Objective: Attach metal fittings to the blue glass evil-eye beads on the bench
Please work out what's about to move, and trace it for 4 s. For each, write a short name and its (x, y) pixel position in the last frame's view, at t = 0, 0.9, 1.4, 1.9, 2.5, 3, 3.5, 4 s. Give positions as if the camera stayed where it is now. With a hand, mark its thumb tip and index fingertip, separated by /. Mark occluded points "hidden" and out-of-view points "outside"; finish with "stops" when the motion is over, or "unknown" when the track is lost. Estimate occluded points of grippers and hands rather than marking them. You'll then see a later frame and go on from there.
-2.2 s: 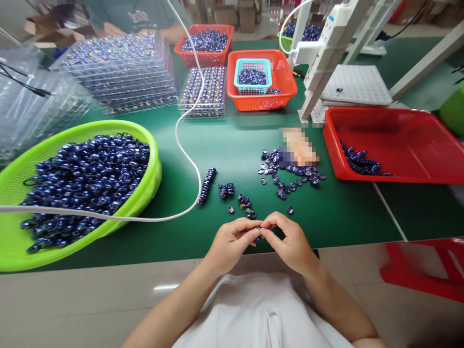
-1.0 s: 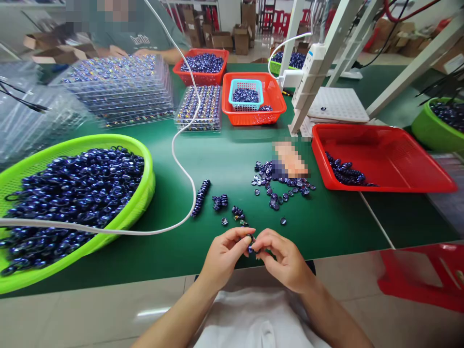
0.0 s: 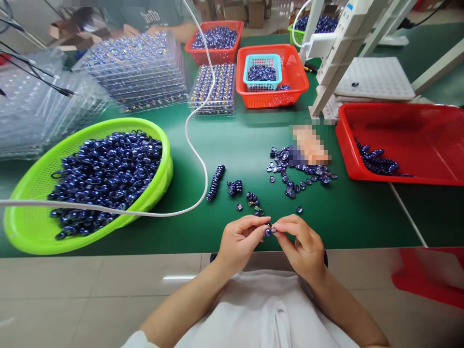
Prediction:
blue bead with ring fitting: (268, 231) (269, 232) (271, 234) (272, 234) (269, 228) (279, 237) (268, 226) (270, 230)
round blue cap: (299, 210) (299, 210) (299, 210) (299, 210) (298, 210) (280, 230) (275, 220) (273, 225)
left hand: (268, 227)/(271, 222) (267, 231)/(272, 225) (268, 231)/(271, 227) (268, 232)/(273, 230) (269, 225)/(269, 222) (273, 233)/(279, 229) (269, 223)/(269, 218) (270, 226)/(270, 222)
right hand: (277, 231)/(275, 229) (279, 231)/(273, 231) (279, 230)/(275, 231) (277, 229)/(274, 231) (303, 213)/(297, 209) (282, 224)/(279, 223) (279, 226)/(278, 222) (278, 230)/(276, 226)

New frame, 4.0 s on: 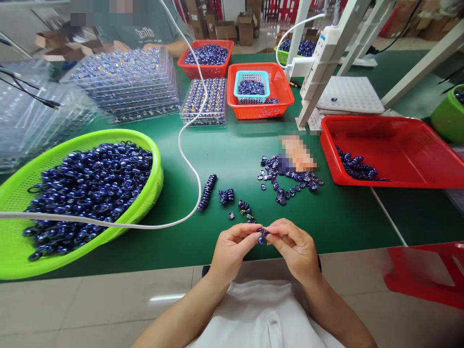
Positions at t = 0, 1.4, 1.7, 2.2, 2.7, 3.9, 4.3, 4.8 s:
blue bead with ring fitting: (262, 238) (263, 238) (267, 238) (264, 244) (261, 239) (262, 242) (262, 244) (249, 244)
left hand: (262, 234)/(261, 229) (259, 237)/(263, 229) (261, 242)/(267, 231) (258, 241)/(265, 237) (256, 238)/(263, 231) (270, 255)/(269, 228) (270, 254)/(271, 240) (257, 255)/(253, 229)
right hand: (269, 238)/(267, 233) (268, 236)/(263, 232) (269, 235)/(264, 231) (263, 241)/(260, 233) (264, 236)/(259, 229) (265, 244)/(260, 240) (266, 250)/(256, 246) (254, 249)/(243, 236)

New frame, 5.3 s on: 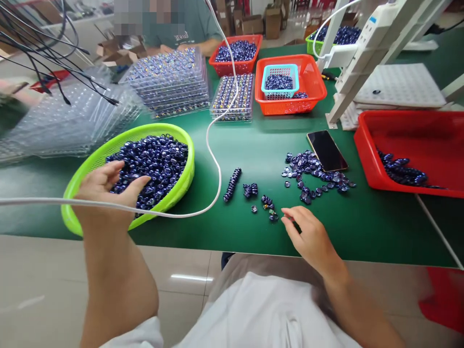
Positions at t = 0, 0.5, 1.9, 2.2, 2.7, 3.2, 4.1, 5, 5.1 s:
blue bead with ring fitting: (273, 217) (272, 225) (289, 258) (293, 238) (290, 231) (279, 239) (290, 236) (279, 230) (280, 232)
small round metallic fitting: (254, 209) (254, 209) (254, 209) (254, 209) (270, 223) (277, 218) (287, 231) (278, 226) (277, 225)
left hand: (153, 181)/(125, 164) (260, 226)/(265, 213) (290, 260)/(289, 269) (265, 227)/(266, 221) (270, 224)/(272, 222) (281, 225)/(281, 216) (286, 236)/(294, 226) (280, 231)/(281, 225) (278, 228)/(279, 223)
right hand: (286, 221)/(279, 213) (281, 225)/(277, 228) (291, 259)/(286, 260) (298, 238)/(295, 241) (295, 232)/(290, 234) (286, 244)/(281, 241) (291, 231)/(291, 236) (283, 228)/(287, 233) (285, 228)/(285, 232)

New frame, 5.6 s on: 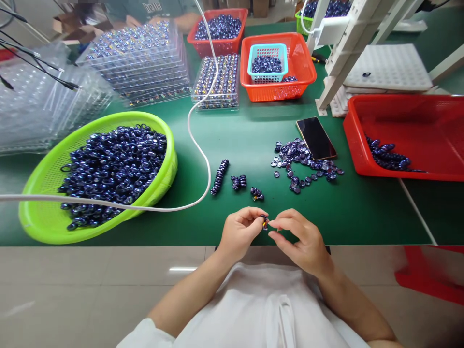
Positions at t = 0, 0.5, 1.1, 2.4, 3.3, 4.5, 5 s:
blue bead with ring fitting: (265, 224) (273, 220) (275, 221) (273, 233) (275, 229) (278, 229) (274, 225)
left hand: (267, 220)/(268, 218) (276, 221)/(278, 214) (276, 225)/(278, 218) (279, 224)/(280, 222) (274, 227)/(281, 222) (273, 228)/(278, 225) (275, 223)/(277, 219)
right hand: (274, 231)/(271, 226) (280, 222)/(279, 225) (278, 220)/(281, 225) (285, 234)/(278, 233) (284, 228)/(280, 225) (283, 224)/(280, 227) (281, 222)/(277, 224)

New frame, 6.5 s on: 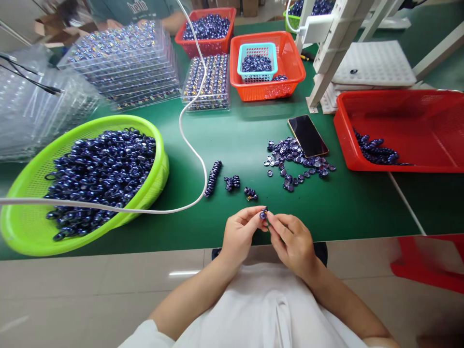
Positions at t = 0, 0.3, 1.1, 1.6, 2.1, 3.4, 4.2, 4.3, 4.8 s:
blue bead with ring fitting: (263, 215) (264, 213) (259, 214) (257, 218) (257, 217) (266, 222) (274, 223) (274, 223) (275, 228)
bunch of round blue caps: (299, 163) (299, 163) (295, 163) (292, 163) (285, 173) stops
left hand: (265, 213)/(266, 210) (265, 213)/(267, 210) (260, 211)/(261, 208) (258, 216)/(260, 212) (258, 215)/(260, 211) (267, 218)/(267, 214) (268, 226)/(275, 214) (268, 226)/(275, 214) (268, 229)/(275, 221)
right hand: (274, 230)/(267, 214) (280, 227)/(270, 220) (315, 186)/(314, 173) (304, 178)/(309, 164) (309, 200)/(302, 189) (273, 222)/(271, 219) stops

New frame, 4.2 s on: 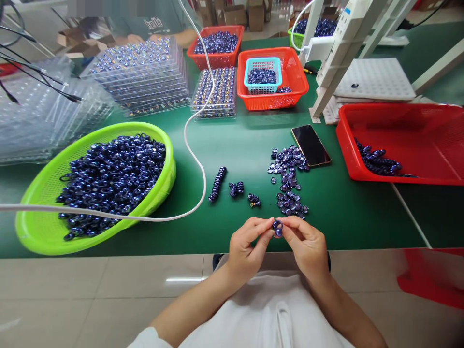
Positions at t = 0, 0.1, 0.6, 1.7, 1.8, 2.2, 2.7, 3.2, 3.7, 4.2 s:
blue bead with ring fitting: (278, 230) (278, 230) (278, 235) (275, 235) (276, 233) (277, 235) (278, 242) stops
round blue cap: (277, 224) (276, 225) (276, 230) (274, 228) (276, 227) (283, 229) (281, 235) (281, 236) (280, 237) hidden
left hand: (271, 233)/(279, 221) (272, 233)/(279, 222) (271, 236)/(279, 228) (269, 234)/(276, 227) (270, 232)/(275, 224) (275, 230)/(276, 231) (279, 236)/(275, 236) (276, 235)/(272, 235) (276, 238)/(275, 225) (285, 257)/(286, 237)
right hand: (280, 227)/(277, 225) (280, 227)/(276, 225) (278, 230)/(275, 227) (278, 231)/(272, 225) (281, 230)/(276, 225) (284, 232)/(279, 225) (282, 237)/(276, 234) (280, 238)/(275, 231) (278, 242)/(272, 234) (276, 247)/(273, 248)

